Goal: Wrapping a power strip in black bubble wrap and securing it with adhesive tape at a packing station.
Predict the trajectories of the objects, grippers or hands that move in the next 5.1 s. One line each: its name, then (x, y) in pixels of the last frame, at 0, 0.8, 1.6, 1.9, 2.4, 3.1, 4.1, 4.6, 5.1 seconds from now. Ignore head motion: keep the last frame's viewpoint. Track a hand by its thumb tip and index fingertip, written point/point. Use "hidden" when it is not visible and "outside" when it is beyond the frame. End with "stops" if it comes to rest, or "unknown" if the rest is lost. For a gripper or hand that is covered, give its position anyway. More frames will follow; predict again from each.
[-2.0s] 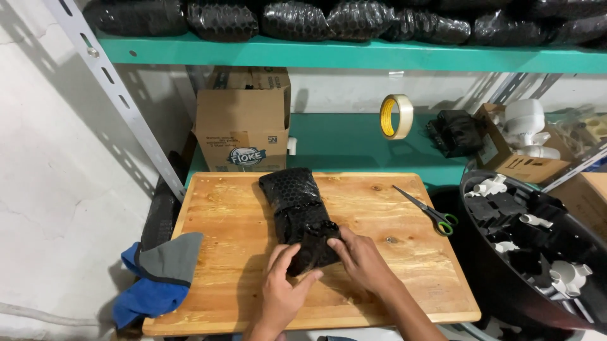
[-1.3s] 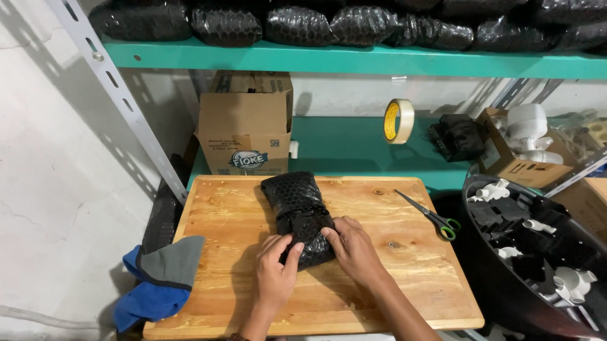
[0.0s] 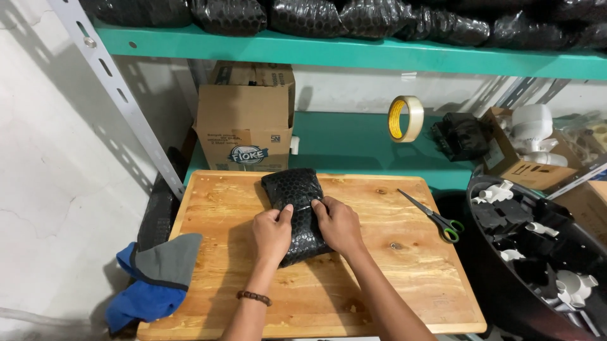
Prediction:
small piece of clear tape: (408, 77) (408, 77) (408, 77) (408, 77) (408, 77) (409, 74) (371, 122) (327, 209) (321, 212)
left hand: (289, 210)/(287, 229) (289, 206)/(277, 211) (296, 219)/(283, 204) (304, 214)/(296, 199) (312, 211)/(295, 200) stops
right hand: (313, 204)/(316, 215) (308, 202)/(323, 198) (307, 212)/(328, 203) (316, 218)/(358, 204) (334, 196)/(356, 185) (412, 67)/(404, 83) (373, 130)/(375, 143) (329, 213)/(336, 227) (324, 214)/(337, 231)

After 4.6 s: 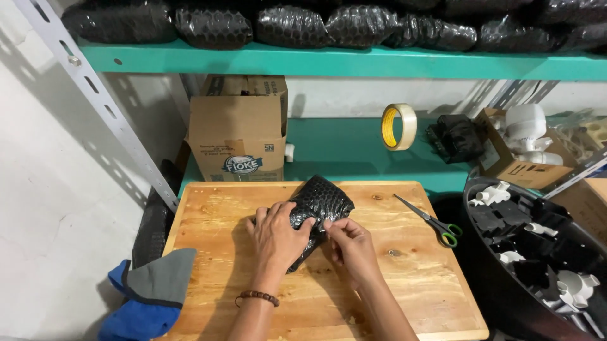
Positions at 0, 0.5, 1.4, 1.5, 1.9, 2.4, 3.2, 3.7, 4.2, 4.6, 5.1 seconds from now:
black bubble-wrapped package: (303, 220) (303, 220) (303, 220) (303, 220) (303, 219) (303, 219) (305, 222) (305, 227) (326, 237) (305, 250) (291, 242)
left hand: (311, 219)/(294, 206) (311, 220)/(294, 206) (310, 219)/(294, 206) (309, 219)/(294, 207) (312, 219)/(295, 207) (309, 217)/(295, 208) (315, 220)/(302, 205) (315, 222)/(305, 207) (327, 229)/(328, 216) (305, 231)/(329, 237) (298, 249)/(311, 237)
right hand: (326, 222)/(333, 236) (321, 224)/(334, 240) (314, 221)/(332, 243) (314, 225)/(323, 241) (315, 225)/(324, 241) (317, 235)/(326, 244) (342, 191)/(344, 187) (327, 262)/(316, 193) (329, 254)/(344, 221) (314, 288)/(327, 252) (298, 278)/(293, 262)

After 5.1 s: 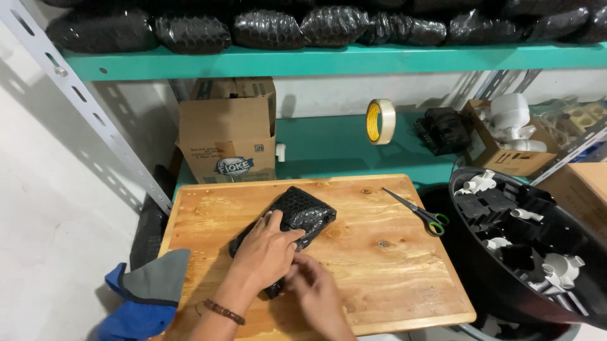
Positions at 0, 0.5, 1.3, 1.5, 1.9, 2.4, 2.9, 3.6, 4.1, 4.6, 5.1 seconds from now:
black bubble-wrapped package: (283, 238) (280, 239) (284, 229) stops
small piece of clear tape: hidden hidden hidden hidden hidden hidden hidden (363, 75) (366, 70) (356, 97) (320, 201)
left hand: (289, 244)/(302, 232) (291, 249)/(302, 236) (294, 236)/(300, 221) stops
right hand: (291, 272)/(285, 257) (303, 220)/(302, 203) (330, 153)/(327, 148) (359, 90)/(365, 78) (356, 83)/(370, 71) (361, 78)/(362, 80) (363, 77)/(362, 80) (366, 74)/(360, 86) (369, 77)/(366, 86) (362, 101)/(362, 112) (323, 204)/(335, 222)

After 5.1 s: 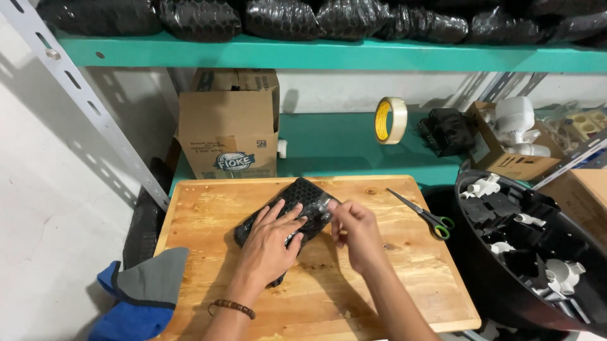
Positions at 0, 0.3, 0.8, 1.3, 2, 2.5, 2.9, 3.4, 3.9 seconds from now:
small piece of clear tape: (325, 201) (315, 216) (309, 215) (307, 216) (307, 216) (311, 223) (311, 225) hidden hidden
right hand: (329, 204)/(340, 223) (318, 220)/(332, 239) (312, 221)/(319, 233) (311, 220)/(319, 235) (309, 222)/(317, 237) (312, 231)/(320, 242) (313, 232)/(320, 239) (315, 235)/(331, 220) (312, 233)/(309, 215)

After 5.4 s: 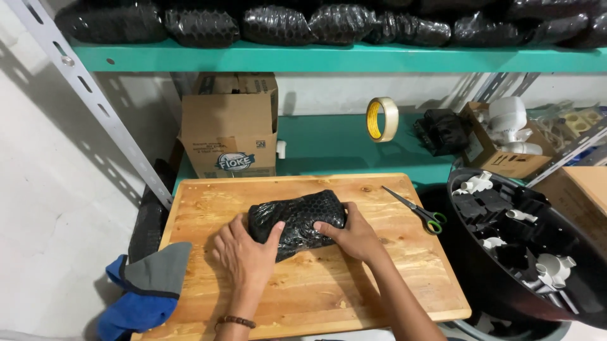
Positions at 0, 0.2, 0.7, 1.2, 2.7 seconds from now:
black bubble-wrapped package: (297, 223) (299, 227) (318, 229) (343, 243) (520, 205)
left hand: (280, 224)/(240, 218) (280, 228)/(256, 237) (284, 237)/(263, 212) (316, 232)/(307, 248) (520, 224)/(472, 156)
right hand: (315, 223)/(338, 207) (318, 229)/(340, 219) (343, 251)/(357, 215) (365, 293)/(367, 277) (560, 273)/(552, 234)

